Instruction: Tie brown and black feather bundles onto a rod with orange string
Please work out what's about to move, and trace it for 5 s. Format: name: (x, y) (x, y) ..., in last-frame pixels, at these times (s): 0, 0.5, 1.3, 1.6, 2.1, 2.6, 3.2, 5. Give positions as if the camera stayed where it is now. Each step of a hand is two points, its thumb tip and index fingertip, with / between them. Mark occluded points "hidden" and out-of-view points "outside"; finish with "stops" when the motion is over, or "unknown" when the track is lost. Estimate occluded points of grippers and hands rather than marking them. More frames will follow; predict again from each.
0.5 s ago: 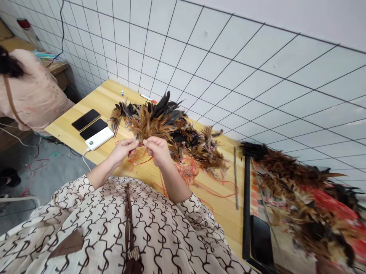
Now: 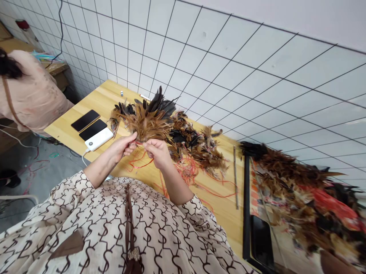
rod with brown and black feathers: (145, 128) (142, 129) (138, 130) (139, 130) (140, 129) (141, 128) (139, 133) (145, 138)
orange string: (141, 145) (142, 147) (136, 148) (137, 149) (138, 152) (137, 153) (135, 156) (142, 155)
right hand: (141, 142)/(147, 150) (140, 146)/(146, 155) (139, 150)/(144, 156) (138, 151)/(143, 157) (138, 153)/(142, 159) (138, 155)/(142, 161) (137, 156)/(140, 165) (144, 152)/(150, 160)

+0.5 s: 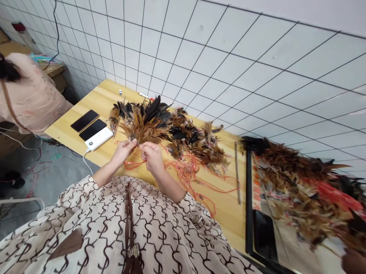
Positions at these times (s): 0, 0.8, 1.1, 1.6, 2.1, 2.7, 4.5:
rod with brown and black feathers: (141, 127) (137, 128) (138, 129) (139, 127) (141, 126) (138, 132) (145, 137)
orange string: (142, 145) (136, 146) (137, 147) (138, 151) (137, 151) (135, 155) (142, 154)
right hand: (139, 145)/(146, 153) (139, 148)/(144, 155) (138, 149)/(143, 156) (138, 151)/(142, 157) (138, 153)/(142, 159) (137, 155)/(140, 163) (144, 151)/(150, 158)

